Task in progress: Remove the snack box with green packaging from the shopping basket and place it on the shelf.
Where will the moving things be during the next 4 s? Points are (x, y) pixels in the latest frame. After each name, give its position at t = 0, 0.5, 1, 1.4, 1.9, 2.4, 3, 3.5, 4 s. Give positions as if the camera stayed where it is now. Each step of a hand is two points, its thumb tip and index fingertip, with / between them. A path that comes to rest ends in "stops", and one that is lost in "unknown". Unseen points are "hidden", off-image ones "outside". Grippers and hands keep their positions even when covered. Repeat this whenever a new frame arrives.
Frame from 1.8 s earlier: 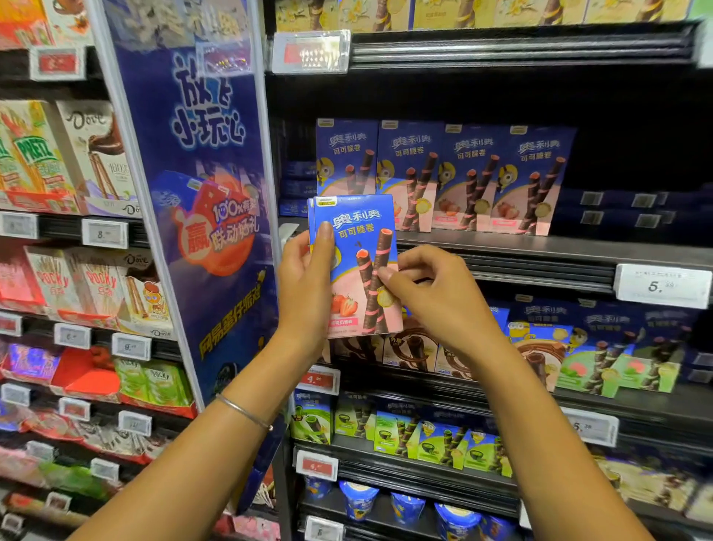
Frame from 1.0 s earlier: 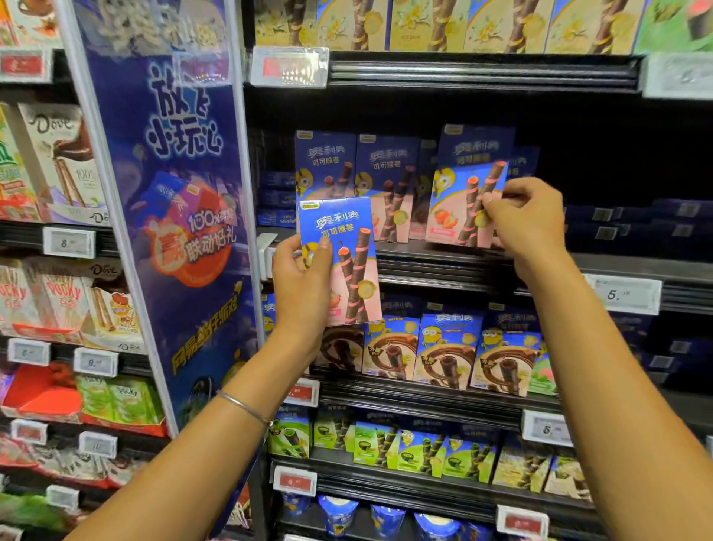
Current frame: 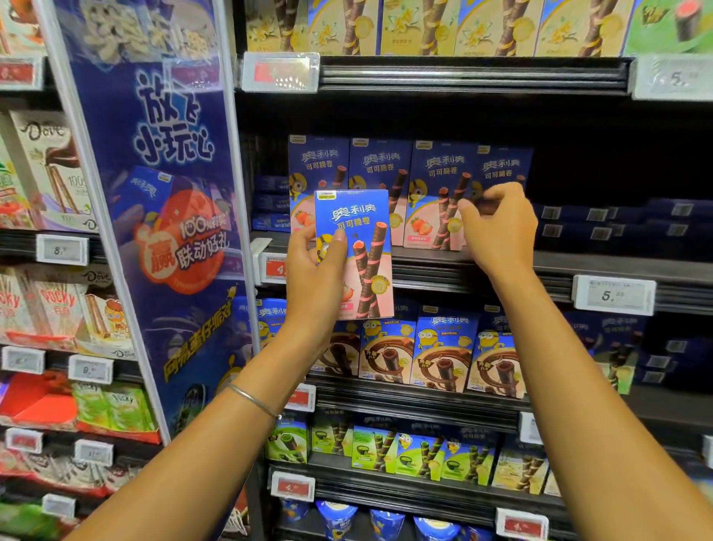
blue and pink strawberry wafer box: (438, 197) (457, 189) stops
blue and pink strawberry wafer box: (355, 254) (400, 217) (533, 194) (513, 202) (507, 200) (504, 199) (507, 199) (500, 219) (500, 219)
left hand: (335, 233)/(330, 231) (350, 185)/(353, 193) (323, 182)/(276, 177) (342, 197)/(293, 184) (357, 203)/(298, 185) (350, 208)/(299, 189) (346, 213)/(302, 190) (363, 194)/(304, 170) (514, 481)/(476, 430)
right hand: (465, 199)/(483, 195) (416, 221)/(435, 202) (541, 199)/(568, 179) (530, 205)/(548, 191) (496, 215)/(528, 203) (494, 217)/(529, 201) (496, 215)/(525, 204) (529, 208)/(562, 197) (656, 467)/(646, 459)

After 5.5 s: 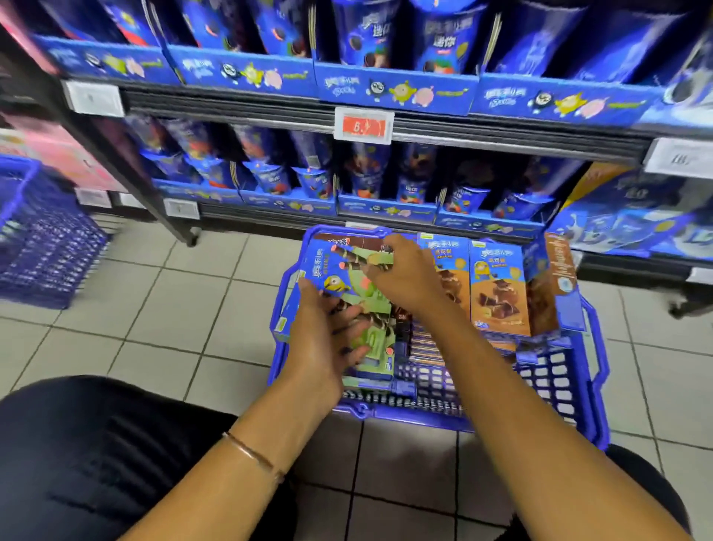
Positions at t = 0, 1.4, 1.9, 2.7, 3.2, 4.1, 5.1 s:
green wafer box with two sticks pictured: (351, 271) (286, 233) (319, 227) (304, 199) (281, 200) (266, 190) (305, 204)
green wafer box with two sticks pictured: (362, 323) (362, 323) (363, 299) (361, 228) (340, 222) (330, 212) (322, 208)
green wafer box with one thick roll pictured: hidden hidden (339, 349) (339, 349) (339, 349) (437, 224) (371, 231)
left hand: (308, 276)/(350, 299) (285, 212)/(302, 211) (324, 211)/(328, 211) (359, 200)/(366, 214) (329, 199)/(335, 203) (310, 185)/(326, 189) (371, 185)/(360, 200)
right hand: (364, 265)/(384, 242) (349, 301)/(367, 280) (343, 315)/(376, 278) (333, 262)/(390, 213) (386, 274)/(393, 268) (423, 231)/(476, 202) (382, 228)/(389, 200)

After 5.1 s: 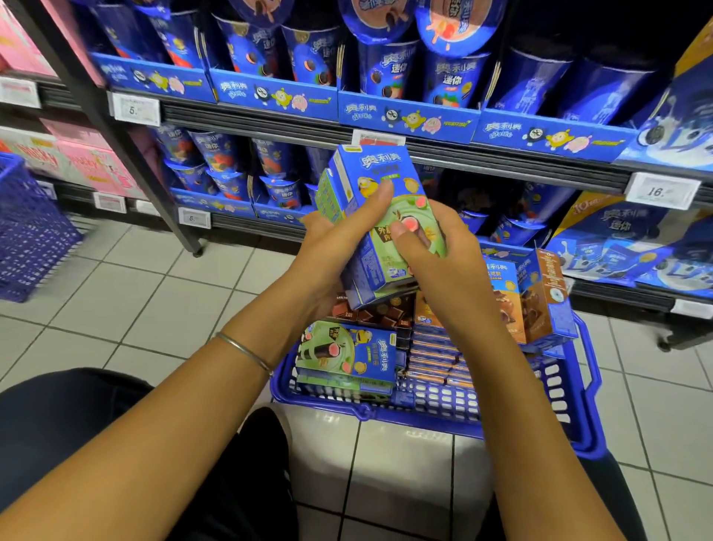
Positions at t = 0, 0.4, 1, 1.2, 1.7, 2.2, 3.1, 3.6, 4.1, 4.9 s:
green wafer box with two sticks pictured: (326, 201) (313, 186) (317, 189) (312, 186) (294, 167) (345, 200) (322, 119) hidden hidden hidden
green wafer box with two sticks pictured: (340, 206) (324, 193) (327, 195) (320, 190) (303, 171) hidden hidden hidden hidden hidden
green wafer box with one thick roll pictured: (388, 221) (376, 209) (378, 211) (376, 208) (355, 193) (370, 241) (337, 121) hidden hidden hidden
green wafer box with one thick roll pictured: (346, 351) (346, 351) (349, 351) (360, 350) (463, 276) (434, 221) (404, 115) hidden hidden hidden
left hand: (389, 183)/(374, 204) (375, 196)/(348, 193) (376, 189)/(345, 195) (369, 184)/(339, 191) (352, 173)/(333, 172) (391, 184)/(386, 204) (353, 48)/(364, 157) unknown
right hand: (398, 219)/(403, 199) (438, 266)/(400, 292) (368, 356)/(380, 367) (377, 346)/(399, 348) (496, 214)/(474, 230) (443, 209)/(441, 181) (421, 117)/(410, 118) unknown

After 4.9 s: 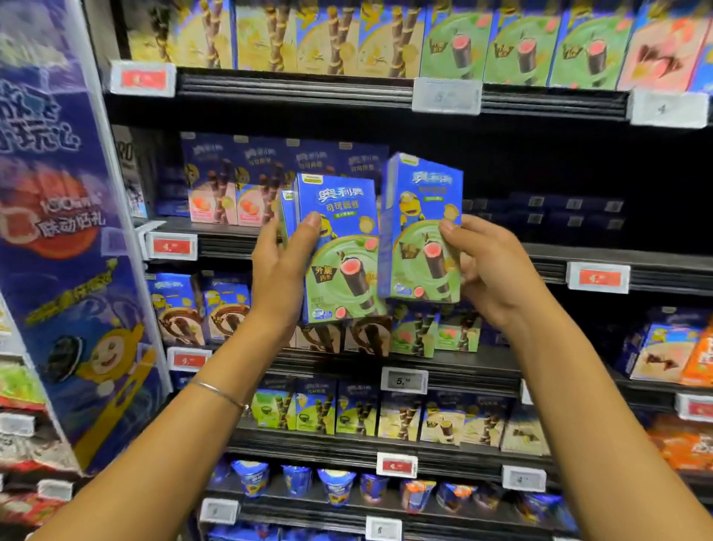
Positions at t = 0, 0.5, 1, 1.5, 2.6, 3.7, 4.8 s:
green wafer box with two sticks pictured: (285, 218) (291, 182) hidden hidden hidden hidden hidden
green wafer box with two sticks pictured: (292, 218) (334, 172) (395, 156) (385, 154) (428, 196) (448, 186) (489, 193)
green wafer box with one thick roll pictured: (341, 248) (399, 202) (457, 182) (445, 181) (514, 167) (461, 188) (578, 155)
green wafer box with one thick roll pictured: (423, 230) (438, 196) (408, 192) (400, 190) hidden (444, 179) (444, 179)
left hand: (318, 221)/(316, 227) (327, 183)/(319, 195) (363, 161)/(342, 179) (360, 165)/(345, 178) (345, 168)/(352, 191) (372, 158)/(373, 176) (405, 153)/(400, 176)
right hand: (440, 229)/(428, 230) (450, 193)/(458, 187) (431, 198)/(428, 195) (410, 182)/(417, 186) (464, 169)/(459, 179) (454, 187)/(460, 193) (454, 186)/(452, 190)

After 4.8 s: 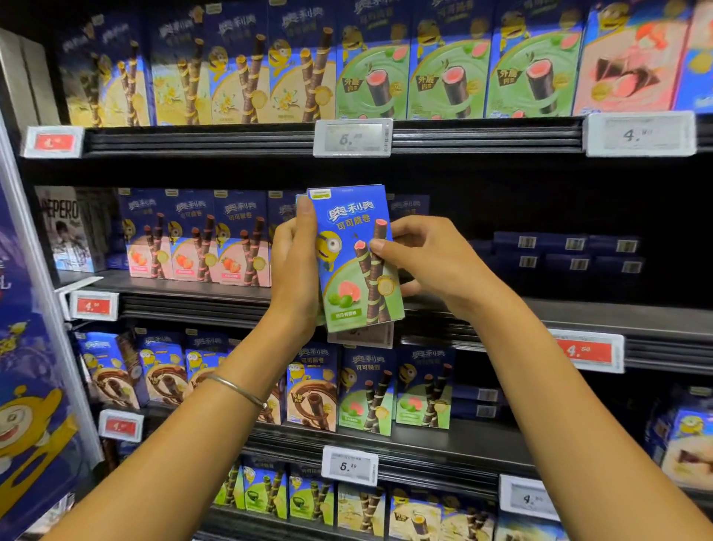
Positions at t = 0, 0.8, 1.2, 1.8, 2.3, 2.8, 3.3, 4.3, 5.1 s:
green wafer box with two sticks pictured: hidden (339, 248) (338, 248) (339, 251) (374, 242) (361, 238) (361, 220) (358, 254) (364, 262)
green wafer box with two sticks pictured: (356, 258) (433, 241) (450, 238) (450, 238) (457, 219) (457, 219) (456, 238) (459, 235) (449, 235)
left hand: (307, 203)/(323, 226) (315, 214)/(314, 222) (314, 214)/(316, 222) (316, 214)/(318, 222) (344, 213)/(339, 212) (378, 263)/(353, 236) (404, 257)/(379, 235) (391, 243)/(389, 188) (394, 241)/(384, 191)

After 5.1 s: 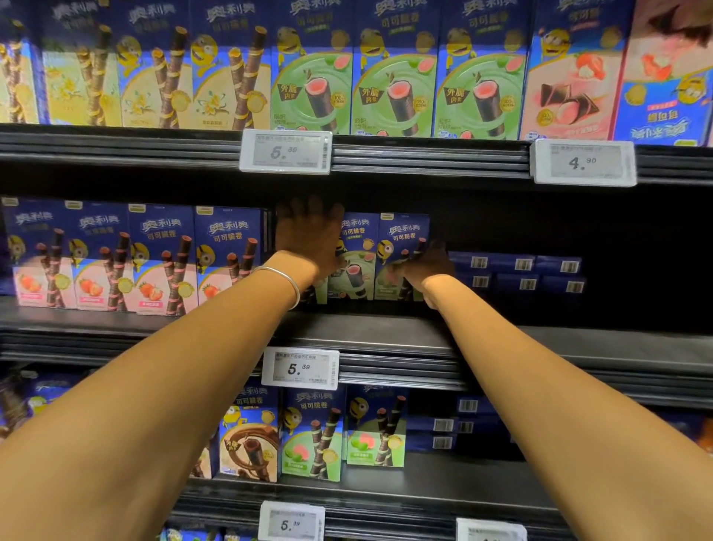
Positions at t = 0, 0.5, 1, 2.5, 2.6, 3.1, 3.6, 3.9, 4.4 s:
green wafer box with two sticks pictured: (312, 284) (288, 300) (243, 330) hidden hidden hidden hidden hidden hidden
green wafer box with two sticks pictured: (401, 257) (401, 258) (345, 317) hidden hidden hidden hidden hidden hidden
left hand: (345, 261)/(334, 208) (370, 235)/(335, 201) (210, 440)/(229, 396) outside outside outside outside outside outside
right hand: (389, 267)/(414, 248) (417, 228)/(431, 237) (397, 405)/(400, 378) outside outside outside outside outside outside

